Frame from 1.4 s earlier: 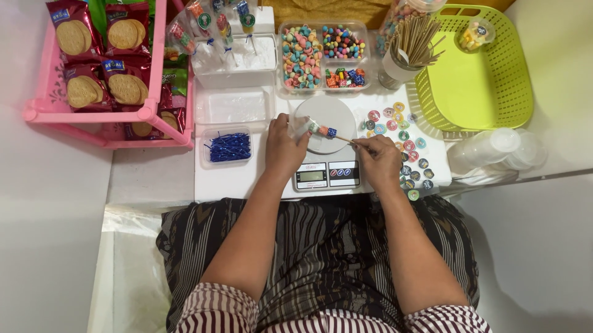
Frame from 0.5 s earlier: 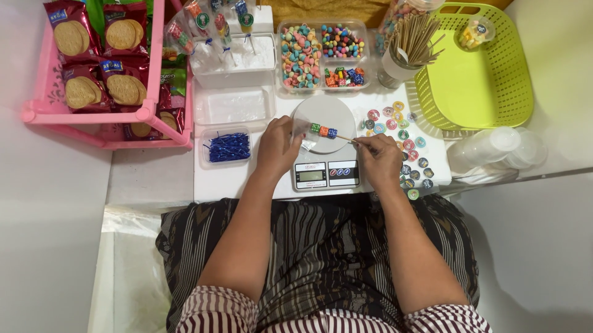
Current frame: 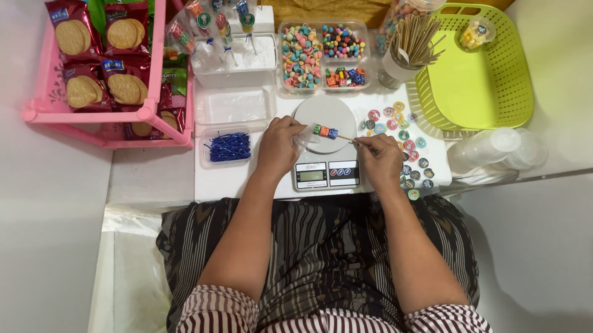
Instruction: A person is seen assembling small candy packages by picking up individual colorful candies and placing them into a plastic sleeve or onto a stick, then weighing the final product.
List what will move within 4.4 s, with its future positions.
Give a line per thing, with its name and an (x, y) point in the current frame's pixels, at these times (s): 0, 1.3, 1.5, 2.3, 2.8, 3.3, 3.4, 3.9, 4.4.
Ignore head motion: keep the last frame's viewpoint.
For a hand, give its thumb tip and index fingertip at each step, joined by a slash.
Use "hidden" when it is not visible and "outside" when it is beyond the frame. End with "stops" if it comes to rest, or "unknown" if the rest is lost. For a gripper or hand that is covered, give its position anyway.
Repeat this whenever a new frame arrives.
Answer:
wooden skewer with three cube candies: (333, 133) (333, 128) (332, 128) (326, 131) (318, 135) (307, 126) (307, 126) (309, 125) (312, 127)
clear plastic sleeve: (303, 137) (281, 124) (284, 125) (295, 125) (302, 129) (305, 126) (305, 126) (314, 131) (320, 134)
left hand: (295, 143)/(309, 131) (291, 117)/(288, 115) (296, 117)/(293, 115) (309, 123)/(302, 118) (316, 125)/(313, 120) (316, 125)/(312, 119) (317, 125)/(312, 118) (334, 135)/(329, 127) (335, 136)/(330, 122)
right hand: (362, 145)/(357, 140) (362, 139)/(359, 135) (361, 138)/(358, 134) (356, 143)/(351, 137) (348, 145)/(343, 141) (347, 146)/(346, 135) (348, 146)/(344, 138) (346, 145)/(343, 139) (350, 143)/(348, 136)

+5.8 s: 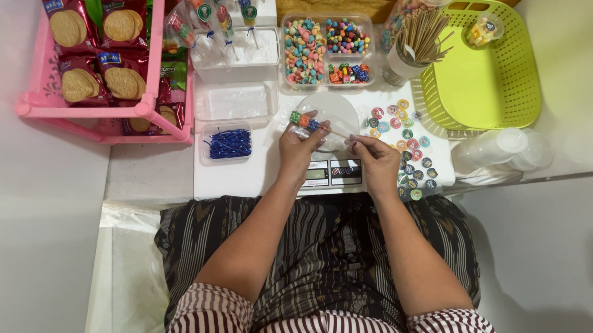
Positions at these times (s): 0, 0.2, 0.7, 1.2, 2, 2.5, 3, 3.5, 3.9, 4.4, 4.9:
wooden skewer with three cube candies: (312, 125) (313, 125) (311, 125) (312, 125) (316, 123) (327, 133) (321, 126) (317, 125) stops
left hand: (325, 130)/(315, 114) (326, 131)/(316, 114) (324, 131)/(316, 115) (328, 132)/(317, 114) (320, 127)/(316, 122) (335, 135)/(330, 129) (324, 133)/(318, 123) (320, 131)/(315, 123) (320, 131)/(313, 118) (312, 131)/(299, 114) (314, 131)/(300, 112)
right hand: (352, 142)/(351, 136) (352, 142)/(352, 135) (351, 144)/(351, 137) (347, 147)/(350, 140) (356, 142)/(355, 139) (348, 140)/(350, 129) (339, 136)/(341, 126) (338, 135)/(336, 126) (335, 133)/(333, 127) (333, 134)/(330, 127) (329, 138)/(330, 130)

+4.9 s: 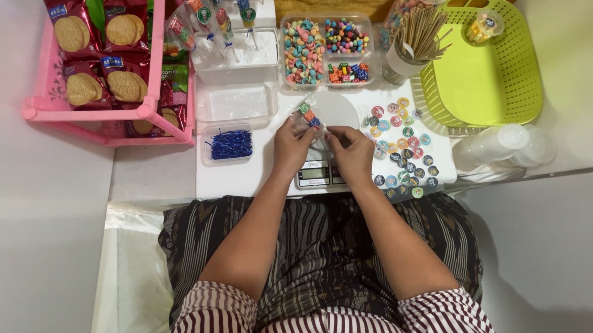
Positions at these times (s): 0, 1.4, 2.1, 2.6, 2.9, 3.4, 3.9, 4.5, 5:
wooden skewer with three cube candies: (315, 122) (331, 118) (328, 116) (323, 119) (317, 119) (320, 119) (325, 118) stops
clear plastic sleeve: (311, 119) (326, 114) (327, 112) (320, 114) (315, 113) (319, 113) (324, 111) stops
left hand: (314, 129)/(301, 111) (317, 131)/(316, 118) (321, 131)/(322, 125) (323, 131)/(324, 129) (316, 130)/(317, 127) (316, 132)/(318, 128) (317, 131)/(316, 126) (319, 132)/(327, 125) (304, 130)/(306, 122)

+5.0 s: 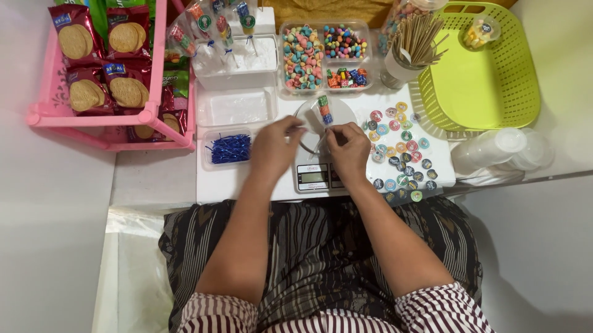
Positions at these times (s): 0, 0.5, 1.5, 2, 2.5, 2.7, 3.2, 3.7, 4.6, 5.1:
clear plastic sleeve: (324, 113) (324, 113) (322, 113) (328, 110) (319, 113) (315, 116) stops
blue twist tie: hidden hidden (225, 134) (309, 120) (315, 128) (320, 129) (321, 131) stops
left hand: (303, 133)/(304, 125) (229, 152)/(236, 142) (219, 135)/(227, 133) (306, 130)/(309, 117) (318, 132)/(315, 123) (319, 133)/(314, 123) (318, 135)/(317, 124) (319, 133)/(310, 112) (320, 134)/(316, 127) (323, 131)/(316, 131)

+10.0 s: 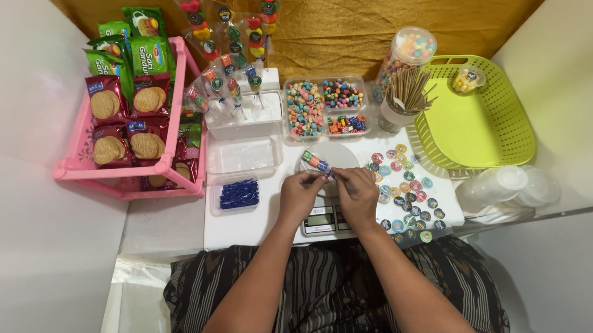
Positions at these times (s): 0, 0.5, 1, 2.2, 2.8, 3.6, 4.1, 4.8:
left hand: (328, 178)/(325, 176) (324, 177)/(327, 177) (323, 175)/(327, 173) (324, 177)/(325, 180) (322, 177)/(326, 184) (314, 179)/(315, 167) (303, 172)/(307, 160) (326, 189)/(320, 165)
right hand: (336, 173)/(332, 171) (335, 174)/(331, 172) (336, 174)/(334, 168) (335, 176)/(330, 172) (334, 177)/(329, 174) (340, 174)/(336, 171) (325, 183)/(326, 168) (336, 173)/(334, 165)

